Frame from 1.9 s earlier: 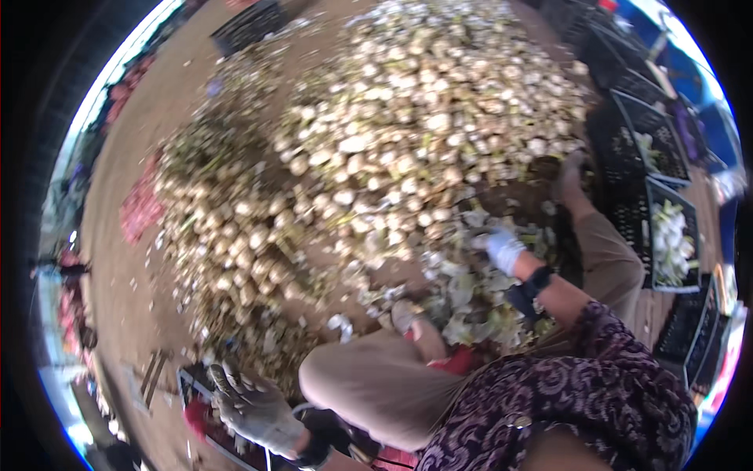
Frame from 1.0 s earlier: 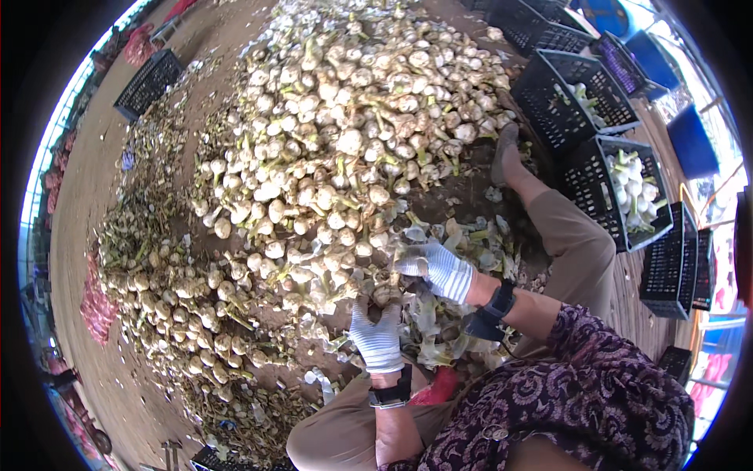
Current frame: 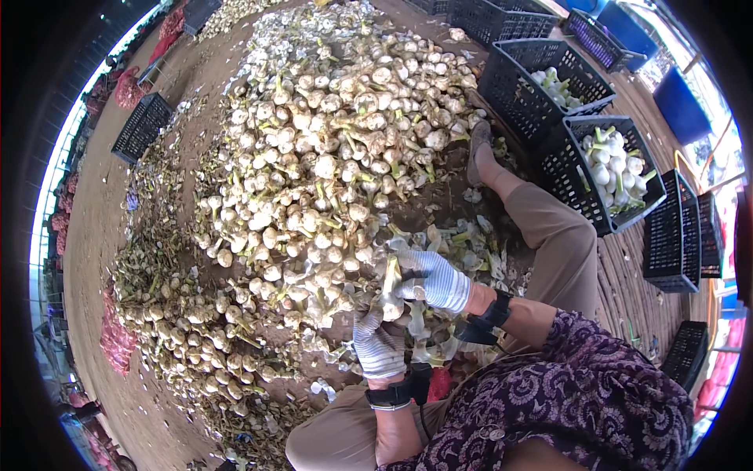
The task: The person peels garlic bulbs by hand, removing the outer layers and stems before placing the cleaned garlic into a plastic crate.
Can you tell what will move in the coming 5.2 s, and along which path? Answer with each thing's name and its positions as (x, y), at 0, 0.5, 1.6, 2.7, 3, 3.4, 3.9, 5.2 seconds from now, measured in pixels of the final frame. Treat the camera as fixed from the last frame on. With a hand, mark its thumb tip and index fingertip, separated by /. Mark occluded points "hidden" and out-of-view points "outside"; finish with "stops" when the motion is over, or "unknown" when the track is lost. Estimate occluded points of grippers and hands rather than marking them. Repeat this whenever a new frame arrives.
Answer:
garlic bulb with stem: (392, 305) (387, 308) (409, 307) (399, 271) (386, 334) (395, 336) (387, 327) (407, 318)
garlic bulb with stem: hidden hidden hidden hidden hidden (370, 250) (371, 297) (399, 289)
left hand: (381, 312)/(372, 291) (366, 309)/(380, 301) (383, 304)/(365, 292) (361, 317)/(364, 315) (375, 321)/(377, 314) (385, 322)/(380, 310) (389, 304)/(365, 286) (399, 296)/(395, 282)
right hand: (399, 291)/(386, 266) (403, 301)/(389, 292) (414, 287)/(407, 284) (413, 251)/(409, 254) (381, 283)/(382, 282) (362, 242)/(370, 234) (391, 281)/(380, 263) (418, 276)/(406, 253)

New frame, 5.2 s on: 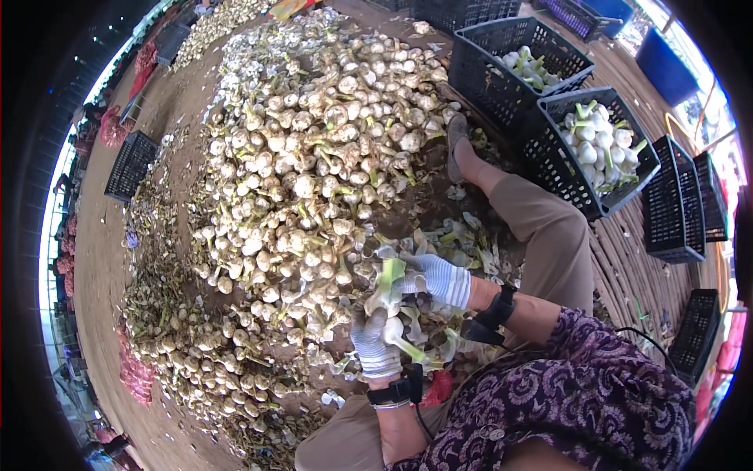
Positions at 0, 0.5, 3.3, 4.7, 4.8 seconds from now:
garlic bulb with stem: (381, 304) (393, 315) hidden hidden hidden
garlic bulb with stem: hidden hidden (300, 308) (394, 310) (395, 309)
left hand: (381, 312)/(379, 296) (388, 325)/(391, 310) (357, 329)/(356, 319) (401, 318)/(377, 294) (398, 317)/(379, 296)
right hand: (398, 289)/(385, 267) (405, 294)/(392, 286) (329, 302)/(310, 294) (392, 293)/(382, 271) (396, 292)/(383, 274)

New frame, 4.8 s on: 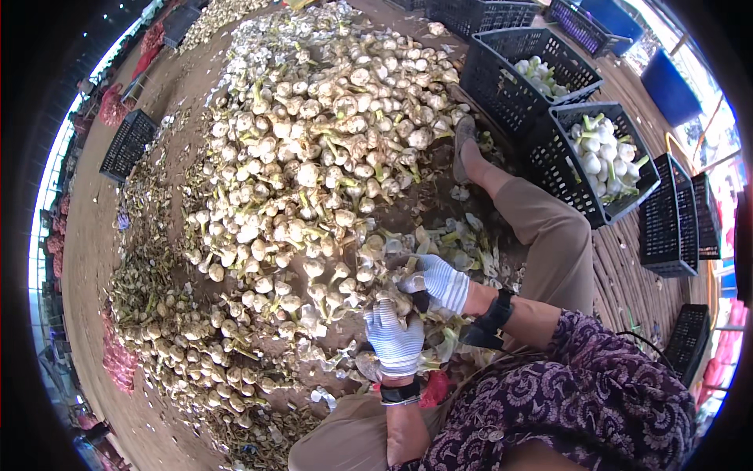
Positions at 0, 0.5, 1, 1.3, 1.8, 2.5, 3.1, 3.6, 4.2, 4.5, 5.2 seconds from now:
garlic bulb with stem: (399, 305) (385, 312) (382, 314) (374, 310) (404, 289) (402, 271) (406, 264) (415, 275) (527, 66) hidden hidden
left hand: (401, 313)/(384, 290) (366, 313)/(373, 296) (379, 310)/(384, 303) (351, 310)/(376, 300) (380, 307)/(359, 297) (403, 298)/(406, 298) (393, 304)/(395, 303) (400, 285)/(395, 276) (459, 319)/(455, 305) (437, 313)/(427, 296) (389, 299)/(357, 283)
right hand: (402, 286)/(389, 268) (414, 307)/(383, 285) (405, 301)/(389, 290) (394, 285)/(379, 269) (413, 274)/(408, 272) (416, 260)/(414, 253) (427, 247)/(419, 244) (427, 258)/(421, 259) (518, 117)/(507, 113) (385, 242)/(381, 234) (382, 252)/(370, 252)

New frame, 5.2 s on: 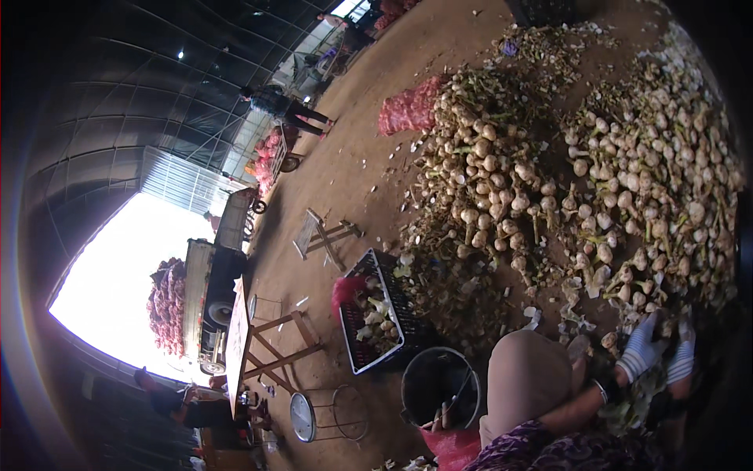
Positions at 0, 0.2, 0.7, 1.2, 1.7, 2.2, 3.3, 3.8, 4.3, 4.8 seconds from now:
garlic bulb with stem: (666, 329) (672, 334) (675, 341) (675, 344) (670, 347) (671, 345) (674, 349) (676, 349) (672, 349) (664, 348)
left hand: (658, 342)/(660, 309) (661, 349)/(666, 314) (668, 356)/(676, 322) (668, 358)/(676, 323) (668, 361)/(671, 342) (673, 360)/(676, 335) (669, 354)/(672, 327) (665, 361)/(673, 337) (667, 366)/(674, 339) (659, 324)/(665, 343)
right hand: (682, 316)/(675, 306) (685, 323)/(681, 310) (689, 329)/(686, 318) (691, 335)/(690, 320) (685, 348)/(687, 333) (681, 357)/(685, 344) (685, 357)/(686, 346) (690, 351)/(690, 345) (686, 353)/(687, 338) (673, 359)/(686, 337)

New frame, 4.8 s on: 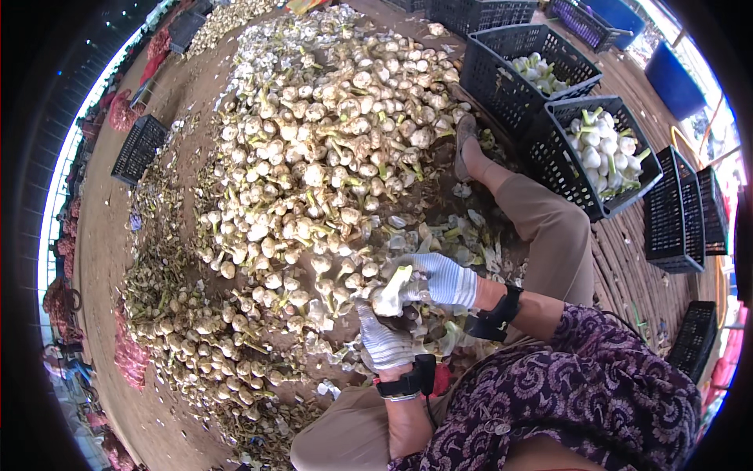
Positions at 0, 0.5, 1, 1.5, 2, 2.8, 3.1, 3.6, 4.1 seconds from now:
garlic bulb with stem: (387, 301) (394, 317) (393, 298) (406, 280) (410, 285) (340, 347) (359, 354) (397, 332) (413, 323)
garlic bulb with stem: hidden hidden hidden hidden hidden (380, 325) (382, 322) (378, 301) (396, 301)
left hand: (360, 301)/(390, 290) (354, 307)/(386, 300) (359, 299)/(392, 291) (375, 315)/(359, 302) (404, 297)/(399, 292) (326, 343)/(323, 338) (350, 339)/(339, 329) (400, 310)/(378, 292) (412, 306)/(384, 290)
right hand: (403, 295)/(389, 272) (411, 309)/(390, 295) (401, 284)/(388, 261) (407, 256)/(406, 259) (405, 256)/(401, 261) (390, 323)/(383, 313) (403, 319)/(398, 312) (394, 283)/(391, 265) (399, 279)/(397, 275)

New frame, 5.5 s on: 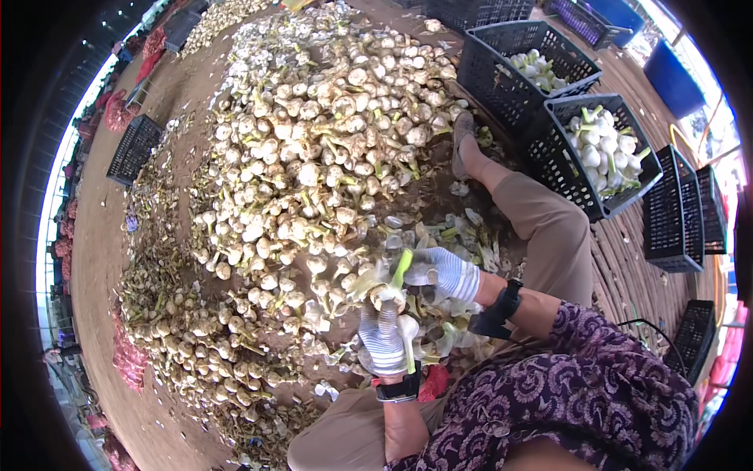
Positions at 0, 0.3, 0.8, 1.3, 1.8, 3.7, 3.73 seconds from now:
garlic bulb with stem: (388, 299) (409, 307) (430, 286) (435, 293) (425, 247) (409, 283) (408, 283)
left hand: (380, 304)/(388, 297) (384, 307)/(397, 297) (391, 308)/(397, 302) (414, 311)/(416, 303) (414, 321)/(405, 320) (425, 296)/(393, 282) (425, 296)/(393, 283)
right hand: (409, 275)/(398, 267) (415, 290)/(397, 275) (433, 269)/(425, 268) (434, 276)/(426, 274) (443, 224)/(437, 229) (423, 262)/(417, 262) (424, 262)/(417, 261)

